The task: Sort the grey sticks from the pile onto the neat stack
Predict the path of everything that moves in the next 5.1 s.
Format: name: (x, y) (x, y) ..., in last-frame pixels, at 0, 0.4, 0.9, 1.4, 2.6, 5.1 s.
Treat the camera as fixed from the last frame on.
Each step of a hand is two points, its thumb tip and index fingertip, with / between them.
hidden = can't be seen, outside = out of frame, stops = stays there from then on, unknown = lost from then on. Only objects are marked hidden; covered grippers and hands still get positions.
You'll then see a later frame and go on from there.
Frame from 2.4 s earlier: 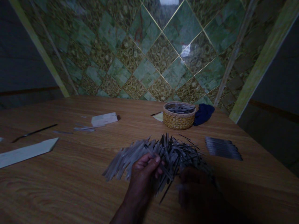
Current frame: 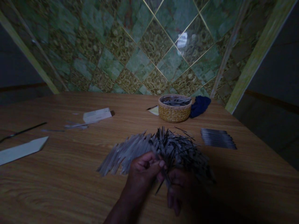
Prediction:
grey stick sleeve: (163, 170) (174, 175) (178, 178) (174, 180) (176, 167) hidden
left hand: (165, 162)/(163, 167) (179, 184)/(174, 192) (180, 186)/(180, 194) (182, 188)/(191, 193) (179, 175)/(168, 185) (176, 178)/(175, 187)

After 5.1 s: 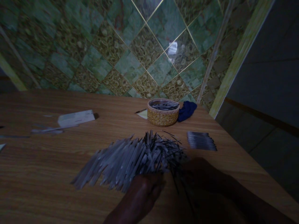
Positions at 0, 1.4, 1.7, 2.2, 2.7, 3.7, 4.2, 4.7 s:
grey stick sleeve: hidden hidden hidden hidden (144, 173) (141, 163) (147, 171) (156, 182)
left hand: (161, 186)/(160, 195) (144, 176)/(146, 178) (145, 176)/(148, 177) (146, 175)/(148, 176) (146, 164)/(143, 165) (142, 162)/(140, 162) (150, 170)/(148, 171) (155, 191)/(155, 188)
right hand: (186, 175)/(186, 179) (161, 186)/(163, 186) (163, 181)/(164, 182) (164, 177)/(165, 177) (161, 175)/(155, 171) (163, 174)/(162, 176) (167, 170)/(161, 170) (176, 155)/(170, 153)

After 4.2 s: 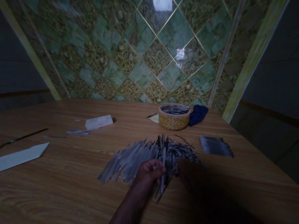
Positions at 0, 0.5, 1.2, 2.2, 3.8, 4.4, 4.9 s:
grey stick sleeve: (164, 169) (173, 181) (173, 183) (172, 171) (176, 180) (179, 183) (184, 187)
left hand: (166, 169)/(164, 170) (172, 188)/(172, 185) (173, 190)/(173, 187) (175, 176)/(172, 174) (178, 181)/(172, 185) (182, 190)/(174, 192) (182, 195)/(176, 198)
right hand: (183, 170)/(176, 170) (191, 156)/(185, 154) (189, 161)/(183, 157) (192, 162)/(190, 166) (178, 195)/(174, 185) unknown

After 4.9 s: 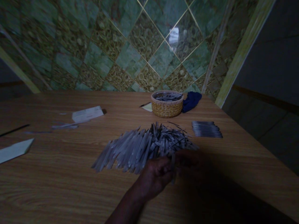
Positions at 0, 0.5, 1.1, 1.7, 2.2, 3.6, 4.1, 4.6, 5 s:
grey stick sleeve: (173, 168) (174, 170) (175, 173) (175, 173) (175, 177) (177, 170) (175, 173) (172, 176) (176, 173)
right hand: (176, 168)/(174, 167) (177, 171)/(178, 173) (177, 175)/(180, 180) (177, 173)/(180, 179) (177, 170)/(181, 176) (179, 154)/(180, 158) (175, 177)/(175, 178) (172, 176)/(172, 177) (178, 158)/(178, 161)

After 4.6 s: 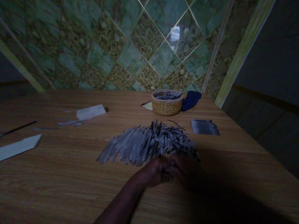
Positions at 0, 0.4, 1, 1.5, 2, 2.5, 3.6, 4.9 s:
grey stick sleeve: (169, 167) (172, 164) (171, 165) (168, 159) (166, 160) (166, 159) (166, 160) (168, 161)
left hand: (175, 181)/(176, 180) (176, 175)/(176, 174) (173, 165)/(169, 168) (170, 162)/(167, 161) (170, 163)/(166, 161) (168, 164)/(166, 161) (168, 162)/(166, 161) (170, 166)/(165, 164)
right hand: (169, 167)/(169, 168) (174, 151)/(175, 154) (176, 148)/(175, 150) (193, 167)/(193, 169) (191, 164)/(189, 164) (179, 138)/(178, 136) (181, 141)/(179, 141) (181, 142)/(181, 143)

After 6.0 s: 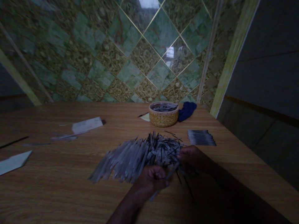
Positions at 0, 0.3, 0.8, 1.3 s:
grey stick sleeve: (168, 177) (170, 172) (170, 167) (170, 165)
left hand: (169, 183)/(163, 182) (167, 180)/(161, 183) (163, 177)/(164, 182) (160, 176)/(165, 180)

